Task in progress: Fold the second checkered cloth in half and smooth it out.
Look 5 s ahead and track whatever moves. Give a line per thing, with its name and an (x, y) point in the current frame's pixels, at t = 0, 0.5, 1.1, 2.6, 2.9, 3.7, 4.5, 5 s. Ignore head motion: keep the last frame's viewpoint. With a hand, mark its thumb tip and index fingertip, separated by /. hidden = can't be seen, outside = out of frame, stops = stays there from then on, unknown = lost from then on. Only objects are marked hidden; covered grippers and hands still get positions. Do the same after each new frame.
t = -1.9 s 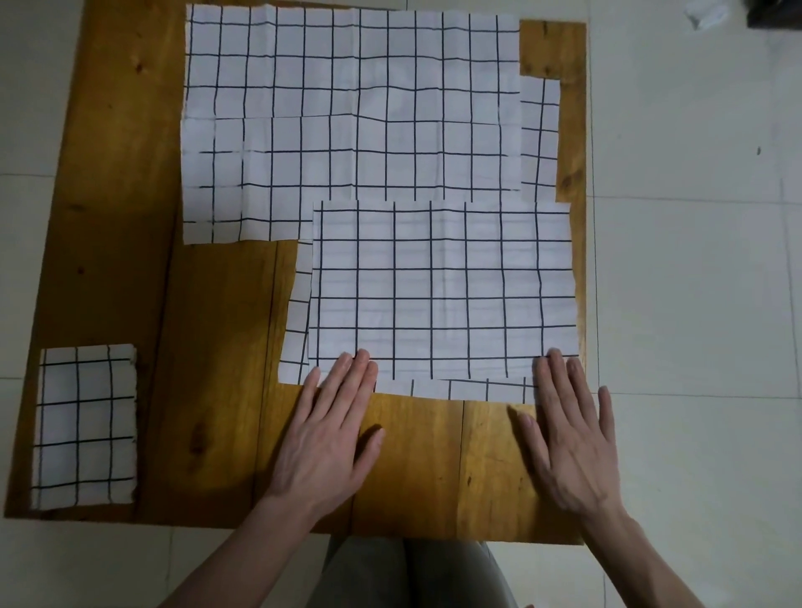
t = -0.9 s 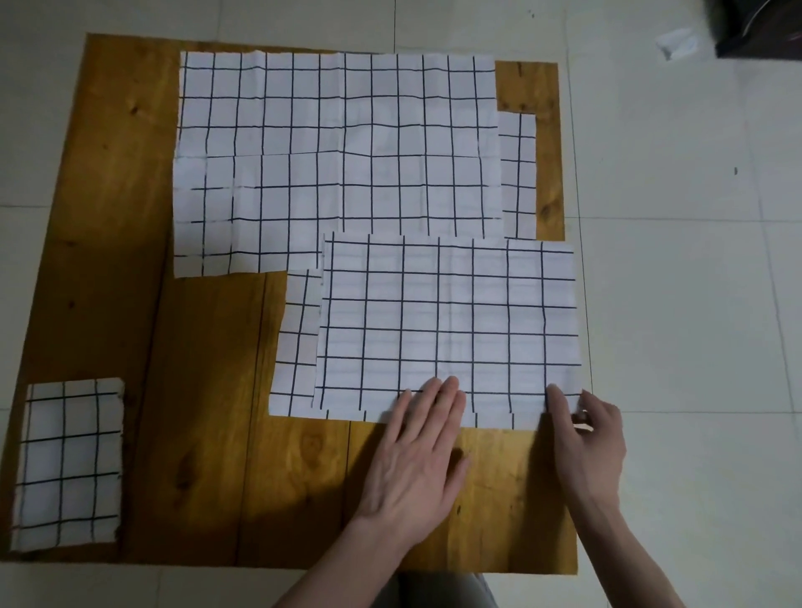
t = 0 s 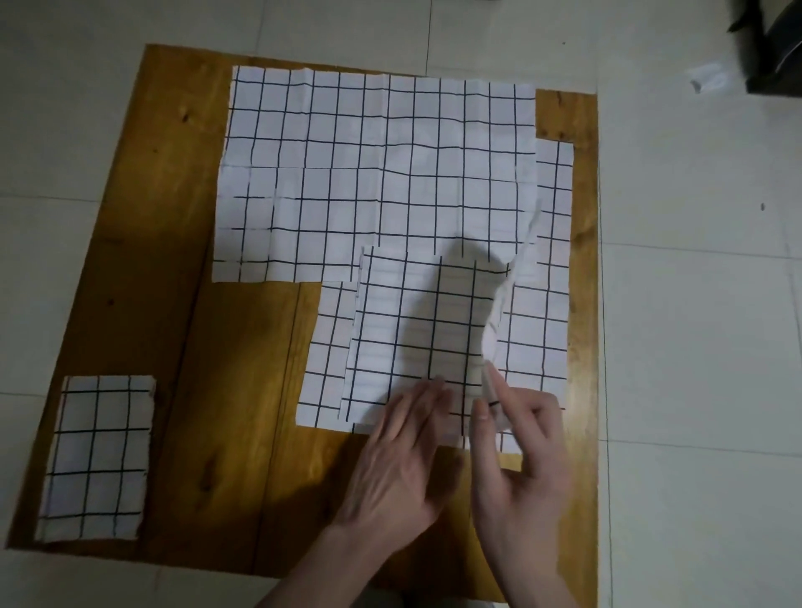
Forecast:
white checkered cloth: (439, 336) (423, 342) (413, 342) (370, 330) stops
left hand: (463, 456)/(446, 385) (381, 442)/(357, 365) (364, 441)/(348, 377) (364, 447)/(350, 393) (367, 449)/(359, 394) (384, 461)/(364, 395) (336, 484)/(316, 415) (405, 446)/(394, 391)
right hand: (483, 408)/(494, 368) (383, 407)/(377, 369) (355, 418)/(371, 365) (399, 429)/(404, 375) (399, 438)/(405, 379) (408, 436)/(414, 375) (444, 403)/(453, 348) (441, 362)/(466, 318)

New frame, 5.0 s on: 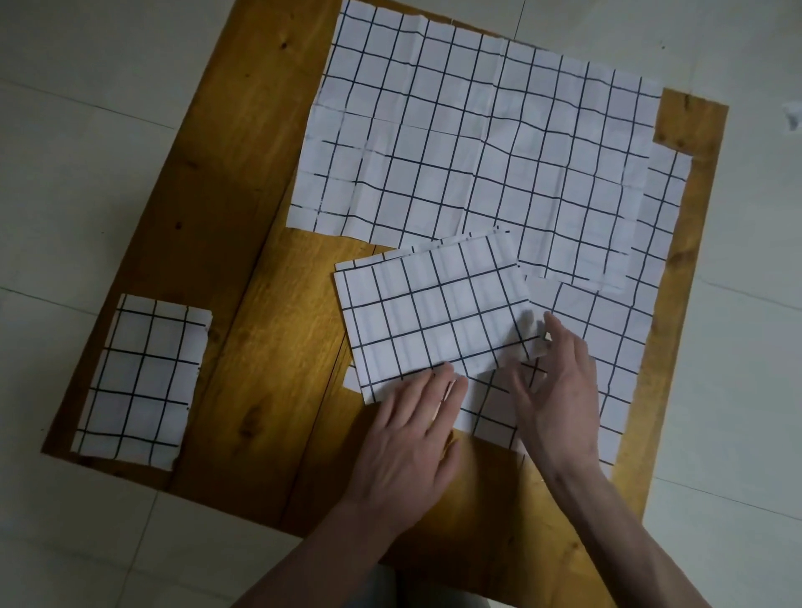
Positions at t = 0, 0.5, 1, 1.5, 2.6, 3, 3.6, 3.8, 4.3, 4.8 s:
white checkered cloth: (439, 313) (442, 313) (477, 327) (439, 320) (421, 329) (428, 340) (432, 329) stops
left hand: (457, 436)/(454, 377) (463, 432)/(450, 378) (474, 437)/(459, 377) (446, 436)/(429, 371) (402, 427)/(392, 375) (376, 396)/(356, 342) (414, 431)/(405, 376) (407, 429)/(399, 375) (403, 424)/(396, 372) (406, 425)/(387, 368)
right hand: (511, 358)/(548, 318) (508, 337)/(544, 314) (540, 370)/(541, 359) (474, 377)/(474, 329) (458, 374)/(442, 324) (444, 404)/(442, 360) (426, 420)/(424, 366) (407, 436)/(417, 376) (421, 434)/(433, 372) (470, 419)/(494, 362)

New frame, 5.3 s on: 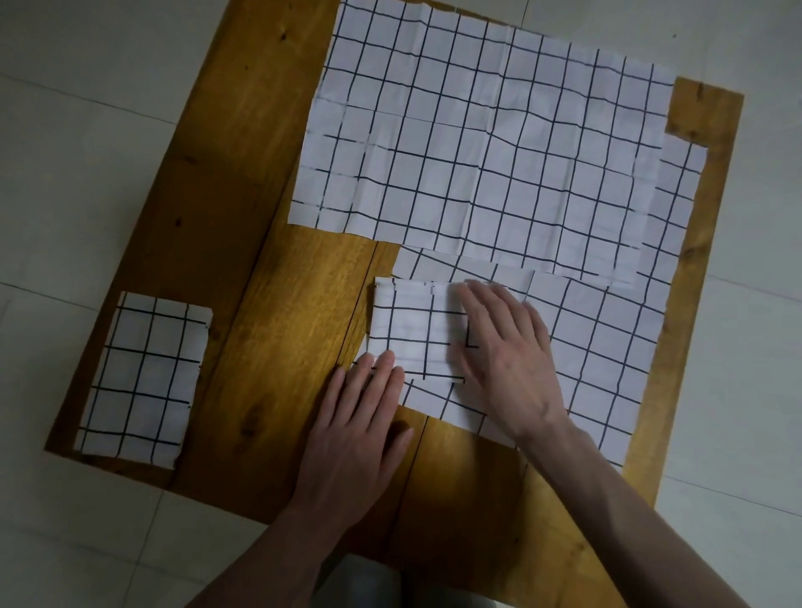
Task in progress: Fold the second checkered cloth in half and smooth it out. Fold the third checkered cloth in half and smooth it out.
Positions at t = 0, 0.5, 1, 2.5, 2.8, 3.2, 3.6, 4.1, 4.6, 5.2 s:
white checkered cloth: (441, 331) (446, 350) (450, 359) (296, 415) (279, 408) (279, 401) (282, 408) stops
left hand: (407, 420)/(394, 366) (414, 379)/(400, 346) (414, 374)/(400, 351) (236, 392)/(237, 359) (216, 392)/(217, 362) (218, 393)/(217, 356) (212, 413)/(205, 365) outside unknown
right hand: (457, 341)/(466, 288) (459, 330)/(474, 304) (476, 344)/(477, 347) (316, 417)/(319, 420) (301, 410)/(304, 410) (298, 406)/(313, 397) (296, 414)/(320, 402) outside/(112, 464) unknown

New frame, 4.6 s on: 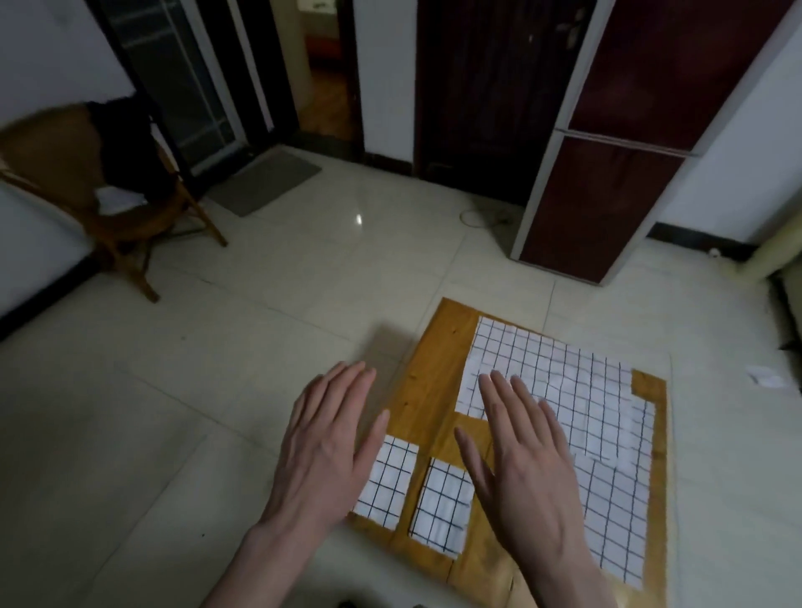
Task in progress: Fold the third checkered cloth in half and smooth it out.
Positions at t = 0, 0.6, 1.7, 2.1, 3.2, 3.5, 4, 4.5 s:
left hand: (380, 407)/(370, 371) (203, 327)/(199, 304) (246, 165)/(256, 157) (307, 120)/(316, 113) (452, 84)/(463, 83) (501, 89)/(514, 91) (587, 102)/(603, 106) (672, 130)/(693, 137)
right hand: (459, 427)/(486, 378) (271, 330)/(303, 290) (291, 178)/(319, 168) (341, 136)/(367, 130) (464, 92)/(489, 105) (510, 101)/(535, 114) (592, 112)/(614, 128) (657, 137)/(676, 156)

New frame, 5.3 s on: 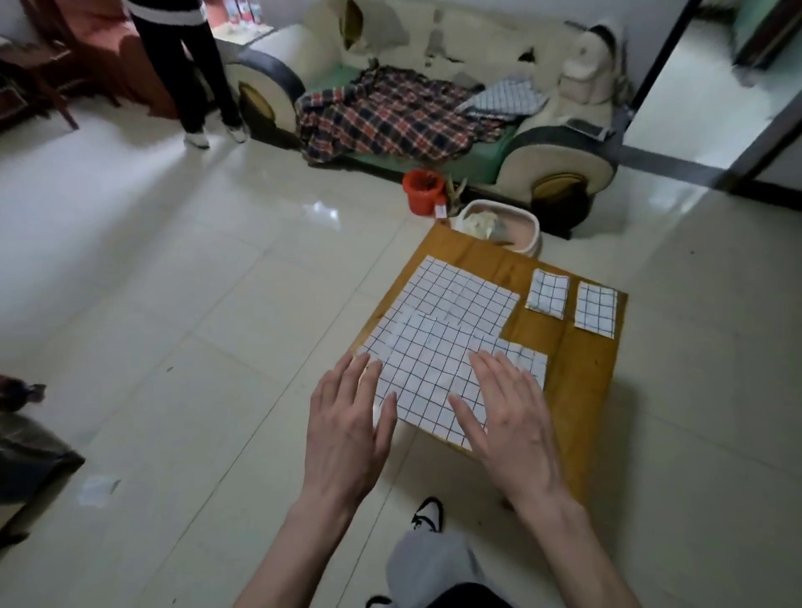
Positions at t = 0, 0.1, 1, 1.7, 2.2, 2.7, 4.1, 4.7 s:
white checkered cloth: (449, 376) (449, 376) (449, 376) (455, 382) (474, 390) (480, 392) (522, 336) (499, 374)
left hand: (388, 395)/(374, 363) (400, 377)/(388, 350) (453, 367)/(448, 352) (455, 395)/(452, 384) (461, 396)/(458, 380) (460, 390)/(464, 374) (488, 310)/(496, 305) (450, 381)/(466, 378)
right hand: (454, 394)/(473, 356) (464, 381)/(483, 347) (478, 362)/(490, 349) (470, 388)/(473, 374) (478, 401)/(497, 394) (501, 398)/(503, 380) (563, 348)/(566, 343) (521, 435)/(521, 416)

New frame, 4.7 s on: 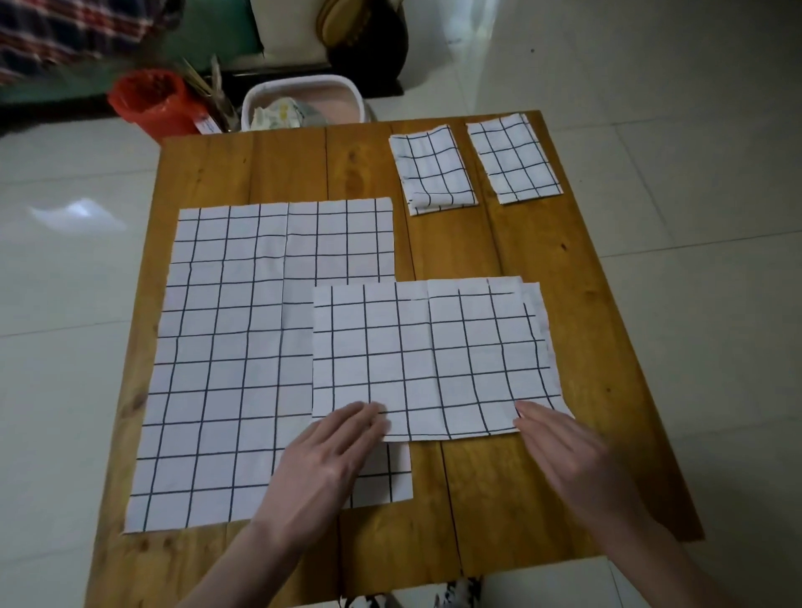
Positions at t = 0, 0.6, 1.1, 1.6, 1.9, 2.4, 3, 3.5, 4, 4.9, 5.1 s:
white checkered cloth: (435, 359) (458, 366) (458, 366) (458, 366) (458, 366) (458, 366) (458, 366) (470, 377) (449, 369) (407, 375) (407, 375)
left hand: (361, 451)/(387, 419) (396, 489)/(392, 429) (418, 503)/(410, 439) (423, 510)/(411, 450) (420, 508)/(411, 448) (424, 506)/(413, 447) (490, 507)/(475, 437) (501, 509)/(480, 441) (472, 485)/(451, 422) (378, 490)/(358, 425) (391, 496)/(381, 446)
right hand: (533, 451)/(518, 422) (520, 464)/(531, 416) (424, 507)/(438, 440) (442, 503)/(460, 439) (511, 489)/(536, 434) (559, 466)/(585, 425) (565, 420)/(604, 408) (572, 425)/(608, 399) (501, 425)/(480, 405) (377, 449)/(373, 417) (420, 399)/(410, 373)

